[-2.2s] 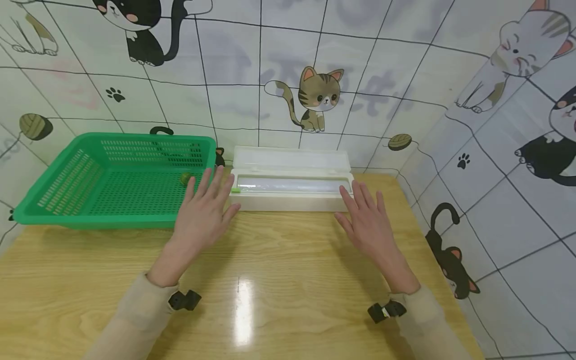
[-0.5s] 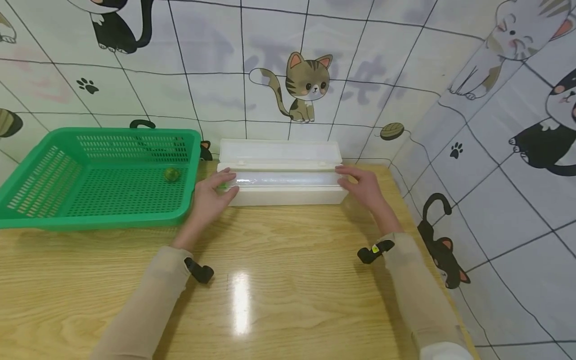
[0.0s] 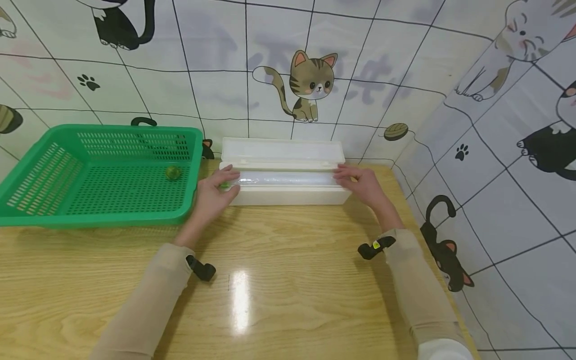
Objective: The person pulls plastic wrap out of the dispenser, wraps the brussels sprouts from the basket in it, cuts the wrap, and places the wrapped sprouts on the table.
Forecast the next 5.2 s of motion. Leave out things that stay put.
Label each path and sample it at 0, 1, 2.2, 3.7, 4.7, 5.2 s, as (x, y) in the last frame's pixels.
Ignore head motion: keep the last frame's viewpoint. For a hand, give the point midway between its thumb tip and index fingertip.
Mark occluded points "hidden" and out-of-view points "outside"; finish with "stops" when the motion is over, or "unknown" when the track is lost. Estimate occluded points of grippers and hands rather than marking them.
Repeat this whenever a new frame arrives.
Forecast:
clear plastic wrap sheet: (287, 179) (290, 178) (290, 172) (290, 165) (294, 159) (295, 156)
left hand: (241, 180) (244, 179) (244, 160) (244, 140) (242, 127) (241, 119)
right hand: (339, 178) (340, 167) (341, 161) (352, 148) (362, 135) (371, 130)

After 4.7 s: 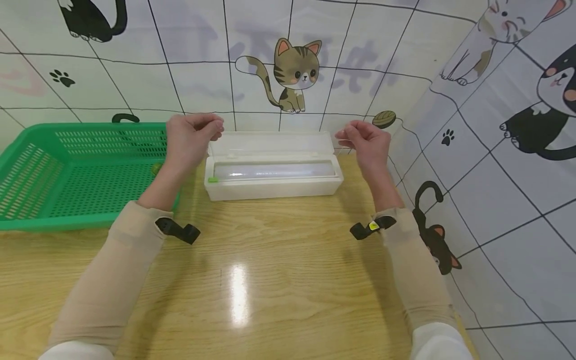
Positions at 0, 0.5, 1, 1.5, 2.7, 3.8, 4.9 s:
clear plastic wrap sheet: (278, 151) (279, 148) (281, 144) (283, 144) (290, 172) (286, 216) (284, 227)
left hand: (225, 120) (223, 112) (222, 104) (221, 104) (218, 168) (230, 256) (234, 267)
right hand: (349, 125) (356, 120) (365, 116) (376, 117) (395, 161) (371, 240) (349, 256)

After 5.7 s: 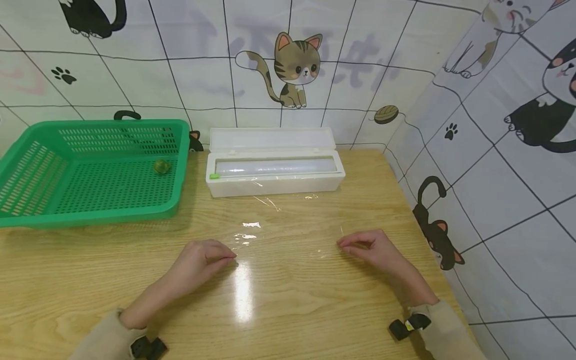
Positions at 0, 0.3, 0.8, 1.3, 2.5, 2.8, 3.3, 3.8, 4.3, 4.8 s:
left hand: (236, 259) (237, 262) (236, 271) (235, 271) (224, 243) (199, 205) (164, 150) (162, 147) (164, 157) (167, 160)

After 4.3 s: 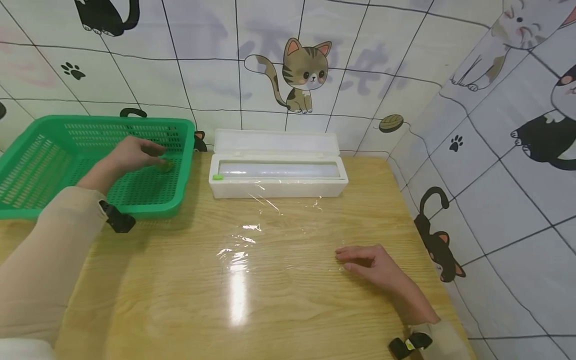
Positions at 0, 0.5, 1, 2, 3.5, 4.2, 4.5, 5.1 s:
green brussels sprout: (167, 165) (168, 165) (169, 166) (174, 163) (207, 162) (260, 208) (275, 221) (286, 242)
left hand: (168, 156) (171, 159) (172, 163) (178, 162) (212, 162) (264, 208) (279, 222) (291, 245)

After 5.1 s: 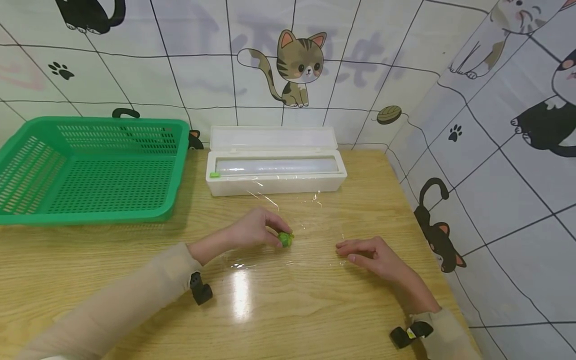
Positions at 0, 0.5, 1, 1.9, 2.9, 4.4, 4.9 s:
clear plastic wrap sheet: (288, 225) (288, 225) (288, 225) (288, 225) (288, 225) (278, 220) (279, 217)
left hand: (289, 241) (287, 240) (289, 238) (265, 233) (225, 268) (224, 244) (224, 236)
right hand: (348, 256) (344, 261) (344, 262) (344, 263) (341, 261) (348, 239) (345, 226)

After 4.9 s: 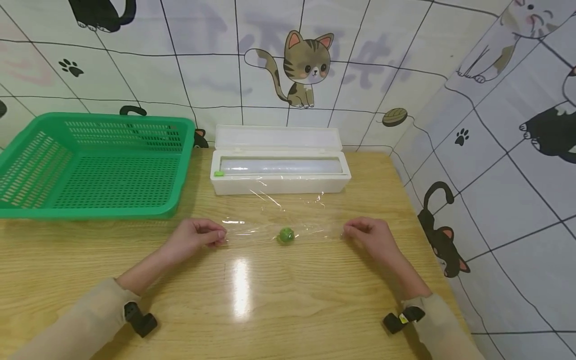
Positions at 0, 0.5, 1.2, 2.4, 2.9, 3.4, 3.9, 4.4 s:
left hand: (228, 235) (230, 234) (232, 239) (273, 243) (284, 236) (287, 237) (286, 233) (285, 228)
right hand: (348, 228) (347, 227) (346, 231) (310, 250) (302, 243) (297, 241) (294, 236) (293, 231)

